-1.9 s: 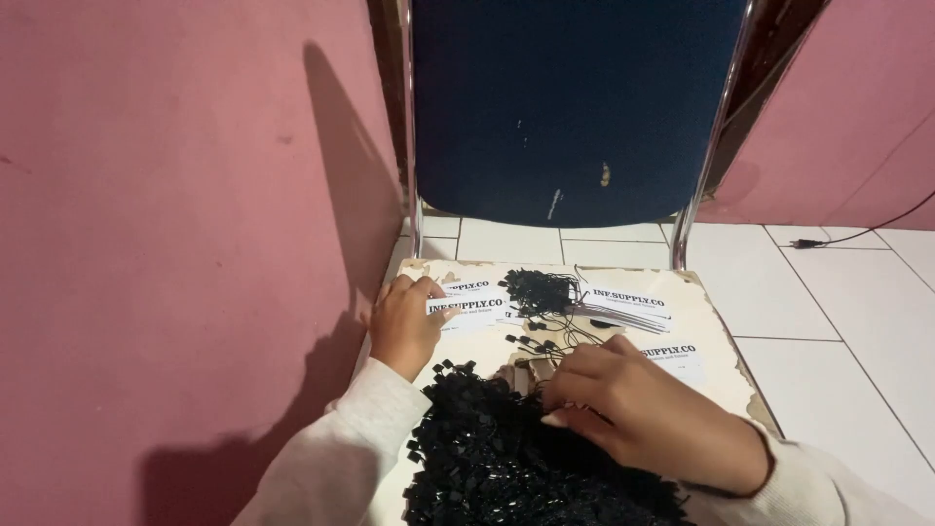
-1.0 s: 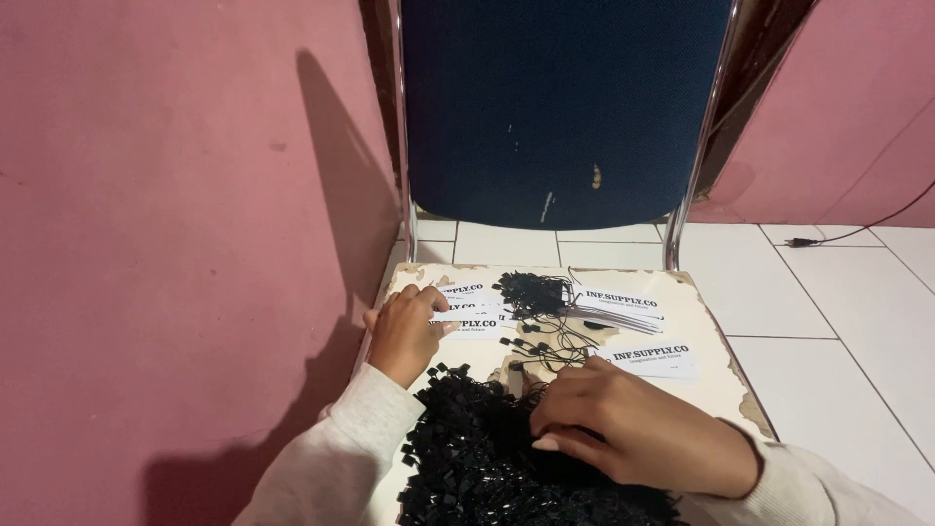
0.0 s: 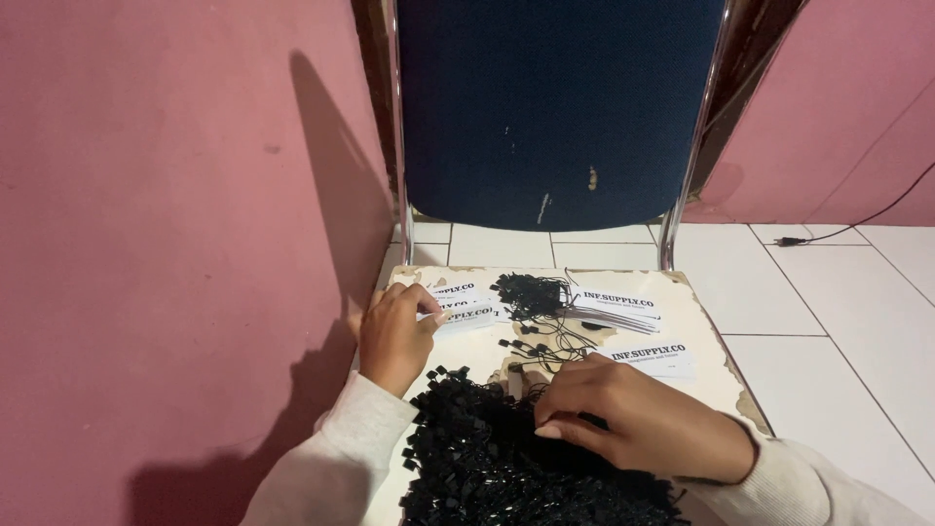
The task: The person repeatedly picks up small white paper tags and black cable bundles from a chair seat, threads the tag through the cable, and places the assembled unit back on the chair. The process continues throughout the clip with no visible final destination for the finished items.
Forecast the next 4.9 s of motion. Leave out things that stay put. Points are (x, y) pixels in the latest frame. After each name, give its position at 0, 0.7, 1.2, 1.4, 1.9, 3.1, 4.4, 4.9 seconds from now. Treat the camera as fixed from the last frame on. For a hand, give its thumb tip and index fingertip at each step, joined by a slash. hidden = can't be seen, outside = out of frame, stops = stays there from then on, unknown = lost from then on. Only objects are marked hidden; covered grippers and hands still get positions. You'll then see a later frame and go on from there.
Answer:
white paper tag: (465, 317) (519, 341) (509, 315) (510, 319) (562, 488) (589, 440) (552, 402) (553, 401)
black tag cord: hidden hidden hidden hidden (581, 403) (560, 401) (539, 395) (542, 399)
left hand: (441, 319)/(435, 318) (499, 341)/(485, 336) (485, 326)/(468, 328) (486, 326)/(469, 330) (555, 474)/(539, 463) (561, 435)/(542, 414) (537, 387)/(559, 392) (537, 396)/(535, 386)
right hand: (538, 434)/(538, 434) (570, 347)/(576, 346) (609, 514)/(600, 514) (602, 523)/(605, 522) (592, 408)/(592, 407) (574, 400)/(608, 429) (556, 399)/(572, 415) (551, 413)/(551, 411)

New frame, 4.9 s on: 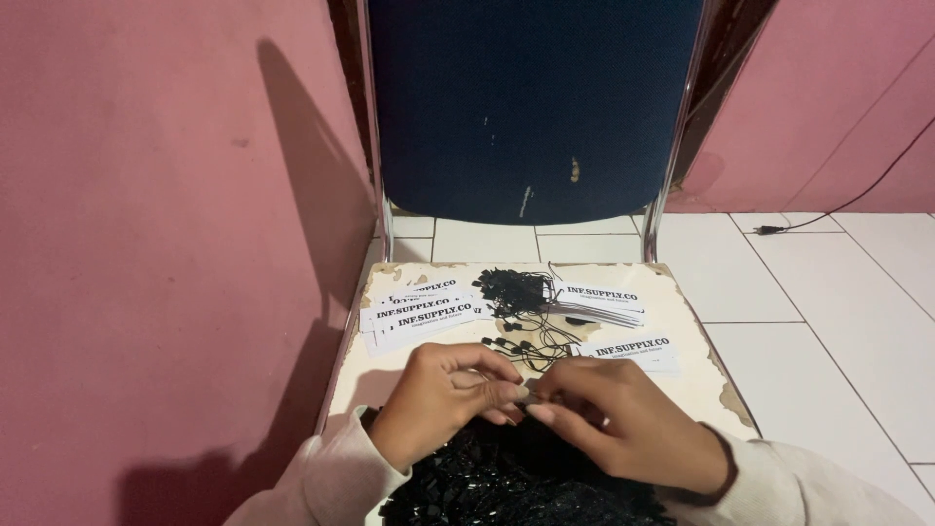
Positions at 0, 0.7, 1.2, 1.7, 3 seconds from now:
white paper tag: (538, 397) (568, 418) (560, 420) (619, 355) (600, 351)
black tag cord: (527, 396) (535, 399) (506, 384) (542, 350) (535, 349)
left hand: (522, 392)/(520, 382) (549, 418)/(539, 395) (504, 392)/(498, 379) (504, 357)/(499, 347) (499, 423)/(498, 412)
right hand: (535, 410)/(536, 408) (541, 403)/(551, 398) (527, 453)/(506, 394) (600, 377)/(580, 333) (631, 406)/(603, 407)

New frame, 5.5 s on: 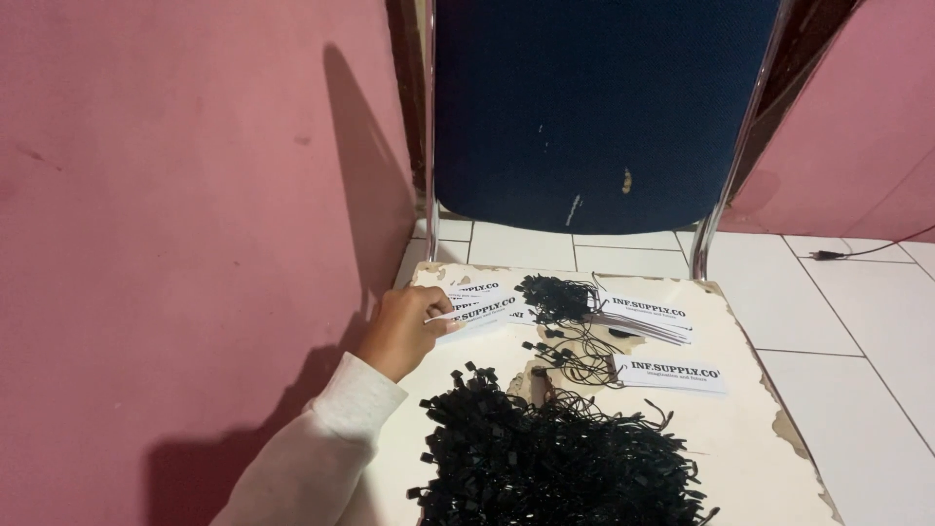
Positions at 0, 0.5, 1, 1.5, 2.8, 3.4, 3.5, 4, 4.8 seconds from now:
white paper tag: (473, 311) (504, 266) (542, 284) (543, 345) (536, 415) (537, 413) (538, 407) (552, 397) (519, 333)
left hand: (451, 325)/(450, 315) (474, 281)/(475, 284) (515, 316)/(526, 313) (531, 379)/(541, 374) (535, 454)/(538, 446) (537, 451)/(541, 442) (528, 451)/(539, 438) (539, 439)/(540, 429) (500, 393)/(508, 377)

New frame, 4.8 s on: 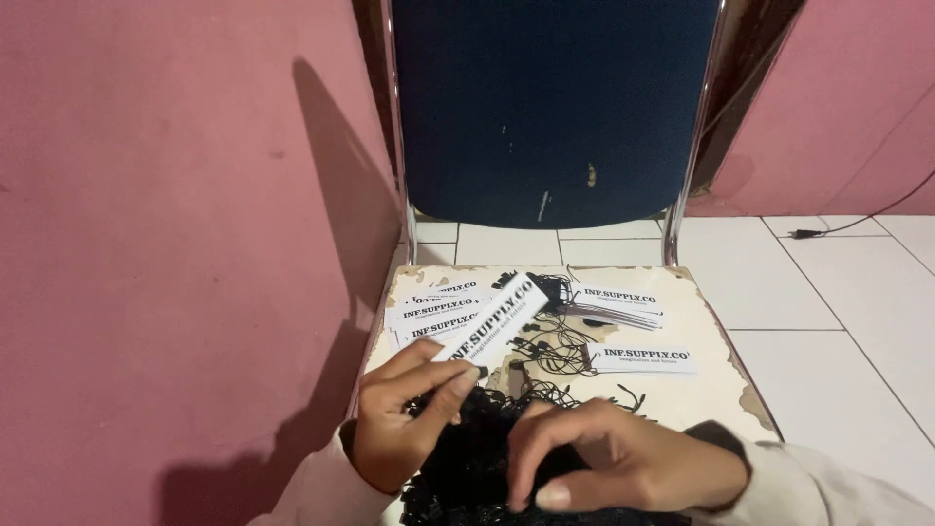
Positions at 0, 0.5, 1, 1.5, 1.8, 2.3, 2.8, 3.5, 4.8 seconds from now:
white paper tag: (491, 324) (467, 310) (471, 319) (528, 362) (541, 368) (553, 360) (559, 373) (559, 385) (585, 383)
black tag cord: hidden hidden hidden hidden (512, 411) (514, 415) (517, 416) (518, 419) (506, 376)
left hand: (471, 384)/(479, 368) (447, 366)/(459, 355) (444, 353)/(466, 364) (495, 404)/(510, 352) (501, 413)/(516, 363) (503, 419)/(532, 364) (515, 417)/(517, 404) (518, 423)/(523, 409) (474, 367)/(471, 381)
right hand: (531, 491)/(514, 492) (545, 444)/(513, 412) outside (558, 419)/(543, 415) (529, 413)/(515, 408) (534, 413)/(533, 420) (530, 418)/(528, 422) (532, 425)/(533, 429) (608, 391)/(573, 373)

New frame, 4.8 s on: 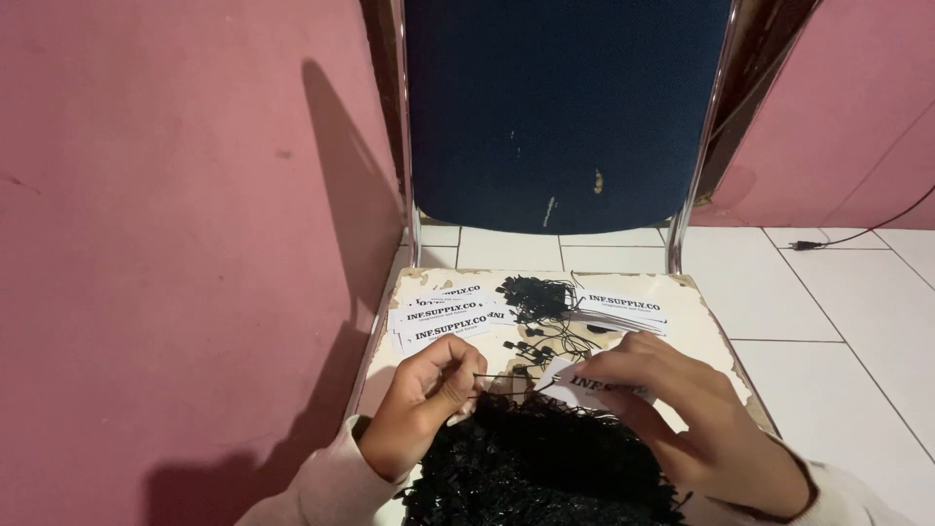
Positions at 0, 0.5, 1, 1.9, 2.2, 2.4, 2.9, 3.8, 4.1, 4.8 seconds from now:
white paper tag: (587, 384) (598, 378) (596, 381) (647, 397) (650, 355) (627, 362) (624, 359) (615, 351) stops
white paper tag: (446, 333) (446, 333) (446, 333) (446, 333) (446, 333) (446, 333) (448, 323) (455, 266) (453, 261) (436, 285)
black tag cord: (508, 377) (515, 378) (523, 397) (535, 374) (564, 342) (556, 361) hidden hidden hidden hidden
left hand: (476, 369)/(472, 382) (480, 374)/(477, 385) (487, 384)/(480, 399) (488, 371)/(483, 378) (514, 345)/(519, 352) (507, 358)/(519, 364) (426, 324)/(436, 309) (452, 289)/(443, 283) (440, 296)/(456, 270) (514, 367)/(493, 319)
right hand: (609, 393)/(576, 375) (622, 386)/(585, 358) (619, 390)/(579, 362) (619, 438)/(602, 376) (635, 384)/(621, 346) (609, 394)/(584, 352) (584, 405)/(562, 383) (519, 410)/(505, 406) (478, 430)/(466, 422) (528, 362)/(522, 366)

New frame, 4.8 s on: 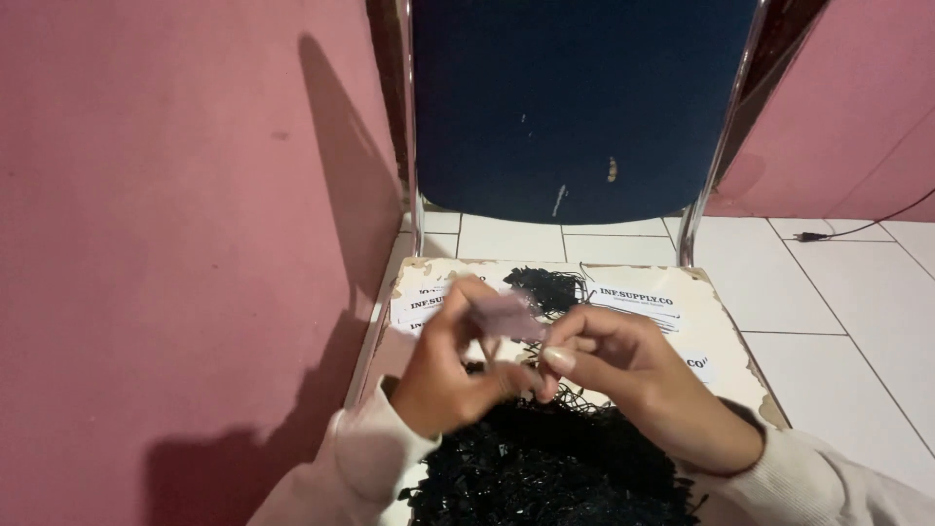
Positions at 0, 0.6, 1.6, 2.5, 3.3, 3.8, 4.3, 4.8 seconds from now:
white paper tag: (507, 316) (621, 419) (550, 345) (573, 320) (572, 350) (569, 355) (567, 354) (573, 364)
black tag cord: (538, 361) (536, 376) (527, 378) (560, 312) (553, 342) (545, 348) (545, 355) (548, 362)
left hand: (533, 368)/(509, 315) (523, 372)/(517, 373) (521, 365)/(518, 344) (520, 339)/(530, 337) (534, 350)/(556, 347) (535, 351)/(555, 338) (532, 352)/(556, 336) (544, 364)/(545, 361)
right hand: (548, 363)/(540, 367) (539, 384)/(574, 372) (574, 397)/(566, 391) (594, 322)/(592, 319) (562, 357)/(565, 357) (566, 365)/(562, 365) (568, 369)/(564, 372) (562, 378)/(566, 383)

